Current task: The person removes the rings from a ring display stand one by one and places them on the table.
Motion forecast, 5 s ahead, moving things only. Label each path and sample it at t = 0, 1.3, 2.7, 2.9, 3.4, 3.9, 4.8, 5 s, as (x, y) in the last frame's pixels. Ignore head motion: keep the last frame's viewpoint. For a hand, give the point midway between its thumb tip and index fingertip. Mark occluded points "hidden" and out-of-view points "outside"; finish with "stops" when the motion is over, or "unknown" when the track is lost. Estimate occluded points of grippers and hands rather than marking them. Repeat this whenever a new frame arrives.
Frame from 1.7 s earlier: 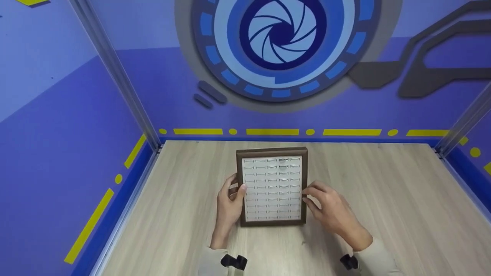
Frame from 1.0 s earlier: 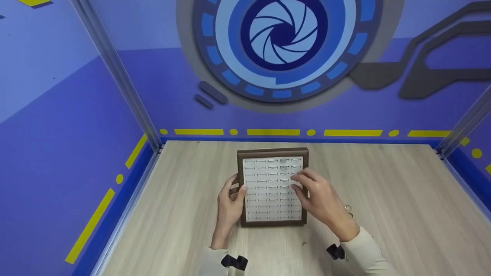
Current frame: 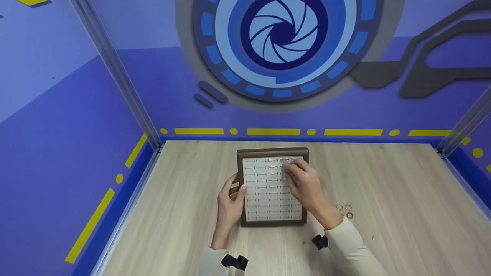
thin silver ring: (284, 167) (284, 167) (288, 172) (291, 176) (304, 185) (322, 192) (340, 214) (341, 218)
right hand: (286, 173) (288, 171) (293, 178) (296, 183) (309, 193) (326, 201) (344, 221) (346, 224)

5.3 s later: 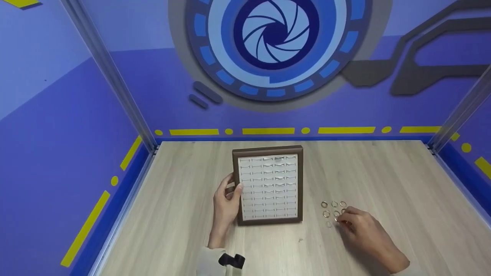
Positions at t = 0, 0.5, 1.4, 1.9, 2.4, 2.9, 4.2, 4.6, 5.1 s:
right hand: (340, 226) (342, 229) (337, 220) (316, 201) (295, 185) (282, 171) (282, 162) stops

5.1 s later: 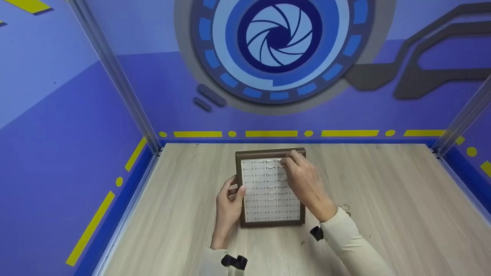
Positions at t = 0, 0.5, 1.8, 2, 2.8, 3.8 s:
wide silver ring: (281, 162) (285, 165) (331, 189) (335, 195) (346, 211) (350, 226)
right hand: (285, 166) (288, 169) (334, 198) (338, 203) (348, 219) (353, 230)

